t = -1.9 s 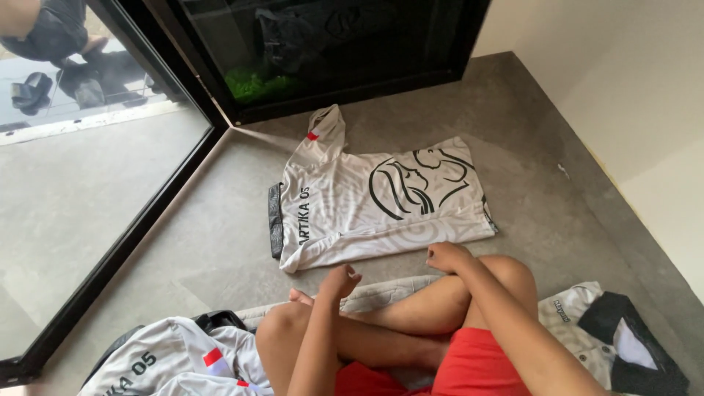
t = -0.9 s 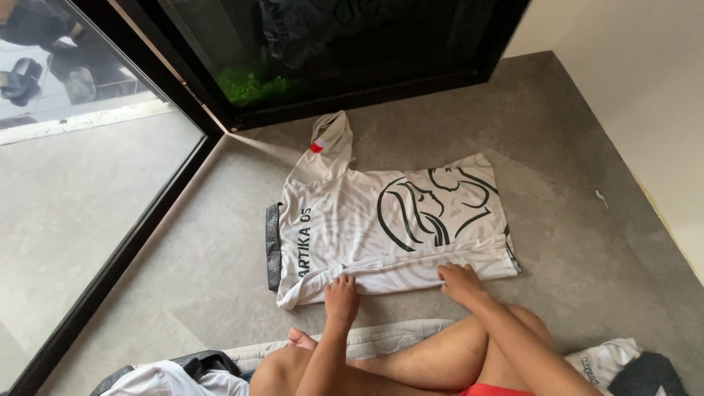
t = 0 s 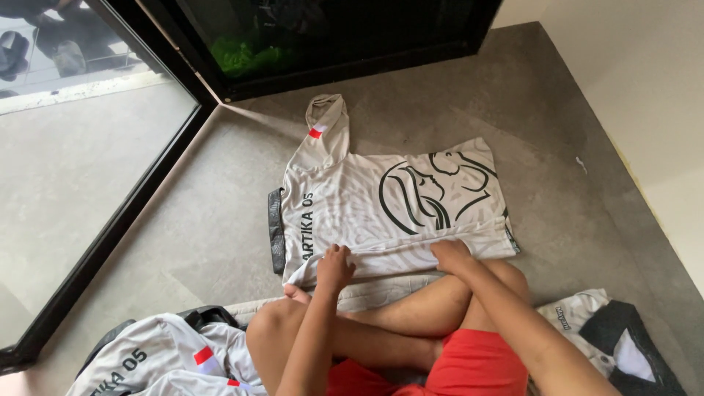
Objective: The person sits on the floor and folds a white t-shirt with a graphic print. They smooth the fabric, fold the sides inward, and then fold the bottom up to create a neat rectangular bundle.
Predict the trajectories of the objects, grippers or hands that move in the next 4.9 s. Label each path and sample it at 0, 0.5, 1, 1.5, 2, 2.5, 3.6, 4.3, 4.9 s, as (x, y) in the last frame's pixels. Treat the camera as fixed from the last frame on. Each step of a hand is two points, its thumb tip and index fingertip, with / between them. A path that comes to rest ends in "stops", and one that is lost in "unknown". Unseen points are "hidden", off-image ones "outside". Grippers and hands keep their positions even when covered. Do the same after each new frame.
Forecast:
white t-shirt with black line-art print: (387, 215) (385, 212) (376, 219) (374, 204) (379, 210) (375, 205) (376, 200) stops
left hand: (353, 265)/(348, 254) (335, 237)/(323, 225) (328, 179)/(316, 167) (331, 181)/(317, 165) (332, 182)/(317, 166) (331, 181)/(317, 165) (334, 184)/(317, 170) (327, 186)/(318, 170) (332, 206)/(323, 206)
right hand: (438, 266)/(436, 256) (428, 257)/(428, 249) (357, 185)/(351, 173) (319, 133)/(318, 119) (346, 124)/(360, 112) (337, 116)/(348, 115) (350, 221)/(351, 199) (358, 240)/(364, 219) (372, 258)/(370, 254)

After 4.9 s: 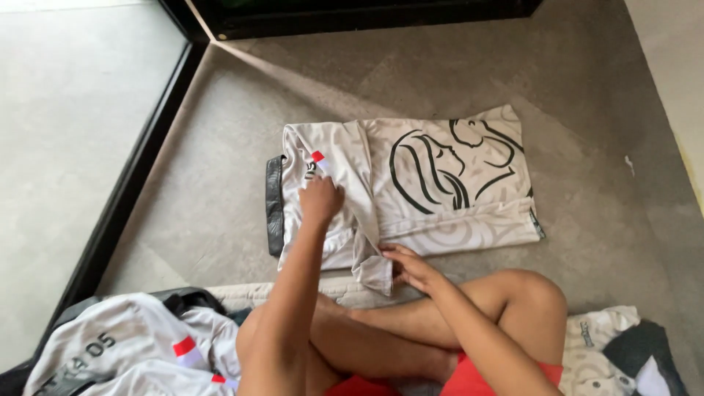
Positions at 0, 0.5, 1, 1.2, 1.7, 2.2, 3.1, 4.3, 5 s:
white t-shirt with black line-art print: (398, 185) (398, 194) (407, 209) (405, 206) (405, 204) (406, 203) (405, 200) stops
left hand: (342, 187)/(330, 185) (360, 243)/(353, 244) (373, 253)/(352, 251) (378, 267)/(360, 250) (380, 250)/(371, 256) (366, 244)/(361, 241) (362, 244)/(359, 247) (366, 243)/(355, 244) (364, 249)/(360, 247)
right hand: (384, 253)/(380, 247) (382, 259)/(385, 250) (379, 288)/(371, 288) (387, 271)/(386, 260) (381, 287)/(370, 264) (373, 284)/(374, 264) (381, 276)/(378, 269) (377, 293)/(371, 275) (373, 256)/(373, 250)

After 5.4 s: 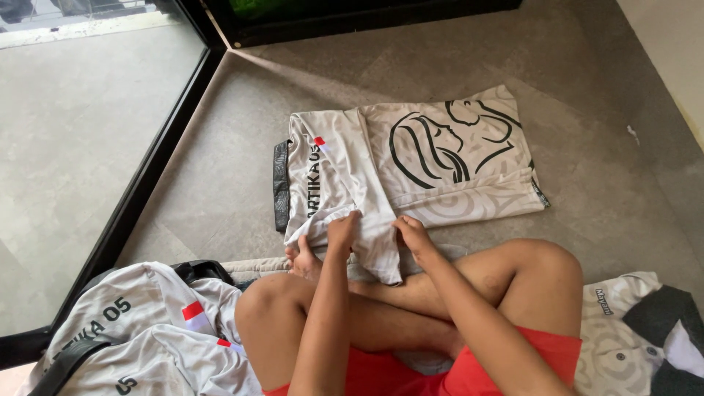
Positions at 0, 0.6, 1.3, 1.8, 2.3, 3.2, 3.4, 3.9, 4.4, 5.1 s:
left hand: (358, 215)/(356, 221) (344, 213)/(341, 216) (351, 211)/(345, 212) (351, 211)/(347, 215) (351, 210)/(346, 213) (349, 212)/(344, 216) stops
right hand: (393, 222)/(394, 224) (379, 238)/(379, 235) (384, 231)/(383, 226) stops

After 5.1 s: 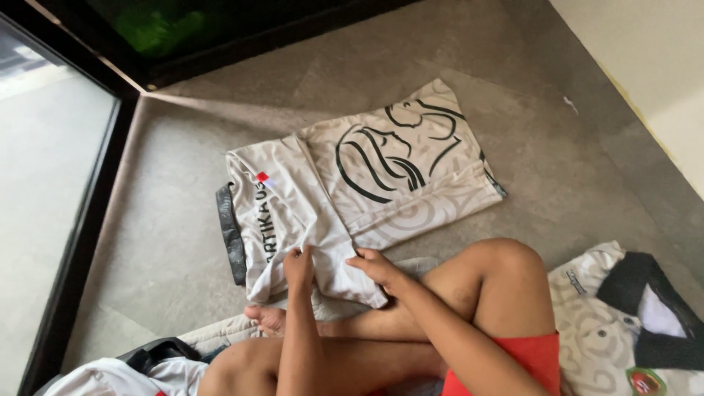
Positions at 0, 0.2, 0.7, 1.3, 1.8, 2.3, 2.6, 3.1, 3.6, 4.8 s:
right hand: (346, 260)/(344, 258) (348, 259)/(346, 258) (343, 283)/(344, 279) (344, 281)/(344, 277) (342, 281)/(344, 277) (341, 284)/(342, 275) (352, 281)/(349, 276) stops

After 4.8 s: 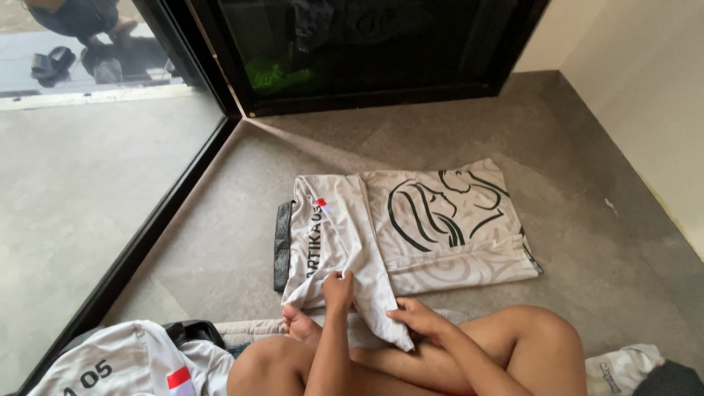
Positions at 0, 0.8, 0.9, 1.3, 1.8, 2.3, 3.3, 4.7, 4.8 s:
right hand: (387, 313)/(381, 310) (387, 312)/(381, 309) (386, 312)/(380, 310) (386, 324)/(379, 311) (389, 317)/(382, 310) (387, 316)/(382, 310) (390, 314)/(384, 309) (385, 327)/(377, 306) (387, 325)/(378, 303)

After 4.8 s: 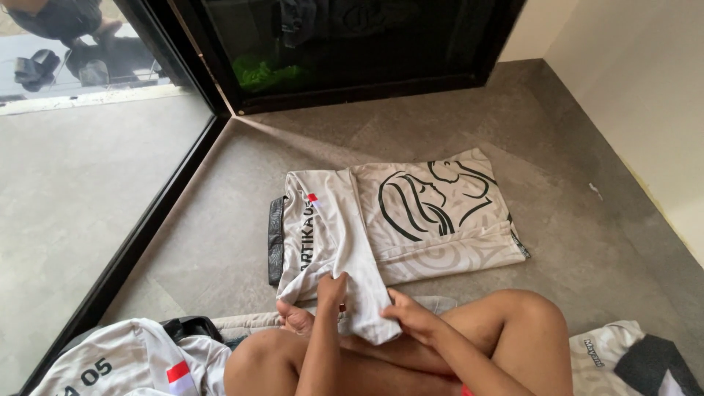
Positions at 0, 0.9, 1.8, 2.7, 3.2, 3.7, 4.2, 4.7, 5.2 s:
white t-shirt with black line-art print: (389, 225) (389, 227) (393, 230) (391, 224) (393, 227) (396, 221) (401, 220) (403, 214) (398, 225)
left hand: (343, 276)/(345, 281) (363, 277)/(374, 270) (373, 284)/(377, 267) (371, 295)/(367, 295) (370, 228)/(363, 232) (359, 173)/(355, 172) (352, 173)/(352, 175) (370, 169)/(368, 169) (371, 203)/(367, 192)
right hand: (379, 314)/(370, 293) (389, 296)/(394, 269) (390, 291)/(389, 285) (404, 287)/(403, 287) (441, 201)/(443, 202) (486, 156)/(490, 158) (484, 154)/(491, 153) (481, 158)/(479, 157) (445, 210)/(454, 196)

